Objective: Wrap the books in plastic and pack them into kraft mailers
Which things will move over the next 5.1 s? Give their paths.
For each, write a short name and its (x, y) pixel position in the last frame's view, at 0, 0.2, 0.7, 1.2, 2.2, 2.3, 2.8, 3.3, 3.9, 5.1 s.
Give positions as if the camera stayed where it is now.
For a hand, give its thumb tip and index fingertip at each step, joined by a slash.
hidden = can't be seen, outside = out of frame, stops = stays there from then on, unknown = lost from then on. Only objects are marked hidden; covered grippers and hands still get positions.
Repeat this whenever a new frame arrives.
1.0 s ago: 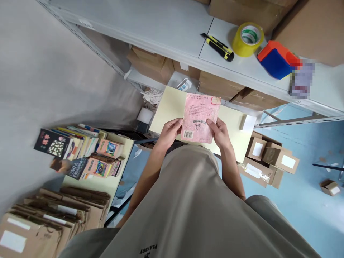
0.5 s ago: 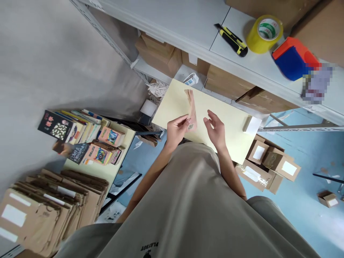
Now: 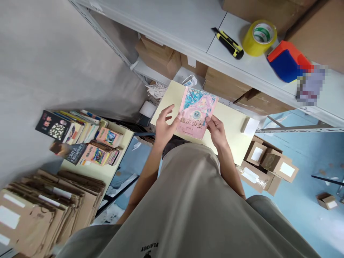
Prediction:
pink paperback book: (196, 113) (197, 117) (193, 110) (195, 116) (193, 113) (194, 116) (196, 116) (191, 123) (194, 119) (194, 109)
left hand: (184, 116)/(181, 110) (185, 119)/(186, 120) (192, 120)/(190, 115) (178, 117)/(182, 115) (197, 127)/(196, 117) (190, 122)/(186, 110) (183, 119)/(182, 112) (176, 116)/(173, 121) (177, 120)/(175, 120) (187, 118)/(188, 115)
right hand: (206, 117)/(199, 117) (209, 118)/(201, 119) (196, 120)/(196, 112) (206, 117)/(199, 115) (195, 121)/(192, 120) (201, 119)/(195, 120) (207, 119)/(203, 114) (206, 123)/(202, 124) (201, 123)/(203, 122) (188, 114)/(188, 118)

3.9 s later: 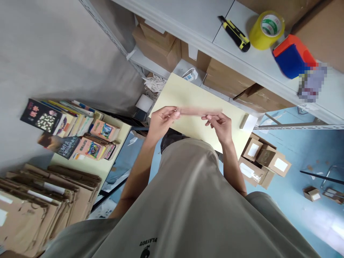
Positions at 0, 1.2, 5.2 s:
pink paperback book: (198, 112) (197, 105) hidden
left hand: (181, 112)/(178, 112) (189, 111)/(190, 109) (130, 77)/(131, 76)
right hand: (206, 116)/(206, 116) (190, 108)/(189, 112) unknown

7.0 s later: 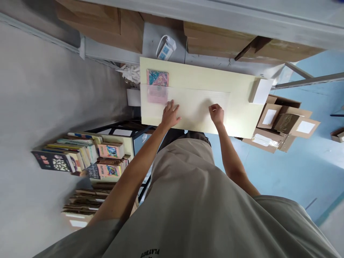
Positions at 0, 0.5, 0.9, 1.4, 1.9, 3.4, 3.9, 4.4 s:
pink paperback book: (157, 86) (157, 86) (158, 87) (159, 72) (203, 102) (200, 104) stops
translucent white wrapping sheet: (188, 107) (182, 105) (183, 105) (186, 105) (180, 105) (181, 103) (178, 103) (176, 103)
left hand: (180, 118)/(179, 106) (158, 103)/(159, 98) (157, 83)/(150, 77) (154, 69)/(153, 68) (196, 90)/(191, 92) (196, 94)/(190, 97) (192, 98)/(188, 100) (192, 103)/(188, 103)
right hand: (210, 107)/(209, 108) (166, 101)/(168, 106) (166, 103)/(167, 111) (168, 104)/(169, 111) (212, 105)/(212, 110) (200, 111)/(200, 113) (192, 109)/(192, 110) (208, 101)/(209, 99)

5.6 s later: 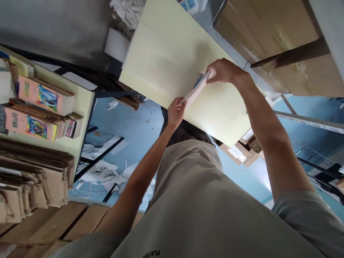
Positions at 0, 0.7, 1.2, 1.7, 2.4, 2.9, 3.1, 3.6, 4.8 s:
pink paperback book: (196, 89) (180, 83) stops
translucent white wrapping sheet: (180, 79) (172, 78) (172, 83) (175, 81) (174, 82) (174, 82) (174, 82) (175, 79) (175, 79)
yellow and black utility knife: hidden hidden hidden outside outside (235, 26) (195, 84) (177, 85) (174, 74)
left hand: (186, 100)/(186, 100) (164, 89)/(167, 96) (162, 81)/(170, 78) (163, 79)/(172, 75) unknown
right hand: (203, 74)/(208, 75) (179, 69)/(183, 64) (185, 71)/(182, 63) (173, 90)/(173, 81) outside (236, 26)/(250, 1) (193, 86)/(199, 76) (170, 87)/(178, 81) (168, 77)/(176, 69)

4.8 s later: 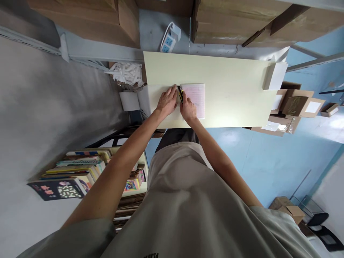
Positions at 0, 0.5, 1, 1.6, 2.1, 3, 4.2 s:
pink paperback book: (193, 100) (193, 100) (193, 100) (193, 100) (193, 100) (193, 100) (212, 103)
translucent white wrapping sheet: (188, 100) (189, 101) (189, 101) (193, 102) (193, 102) (193, 102) (212, 103)
yellow and black utility knife: (181, 95) (181, 98) (181, 108) (184, 125) (202, 120) outside outside
left hand: (181, 103)/(181, 88) (181, 103)/(181, 89) (182, 104)/(181, 88) (187, 104)/(180, 85) (179, 105)/(180, 91) (194, 54)/(207, 42) unknown
right hand: (182, 102)/(183, 92) (183, 106)/(183, 95) (184, 117)/(184, 105) (189, 133)/(186, 122) (202, 128)/(204, 113) outside (213, 104)/(213, 103)

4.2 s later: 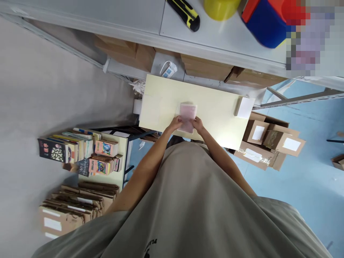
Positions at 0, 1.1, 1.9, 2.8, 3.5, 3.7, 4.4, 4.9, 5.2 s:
pink paperback book: (187, 118) (212, 106) (193, 101) (182, 106) (174, 104) (167, 103) (151, 95) (146, 93) (133, 97)
translucent white wrapping sheet: (187, 118) (210, 106) (193, 101) (184, 106) (174, 104) (167, 103) (151, 95) (145, 93) (133, 97)
right hand: (188, 119)/(190, 119) (218, 111)/(214, 108) (196, 104)/(196, 116) (195, 105)/(193, 112) (189, 103)/(194, 98) (179, 105)/(182, 104) unknown

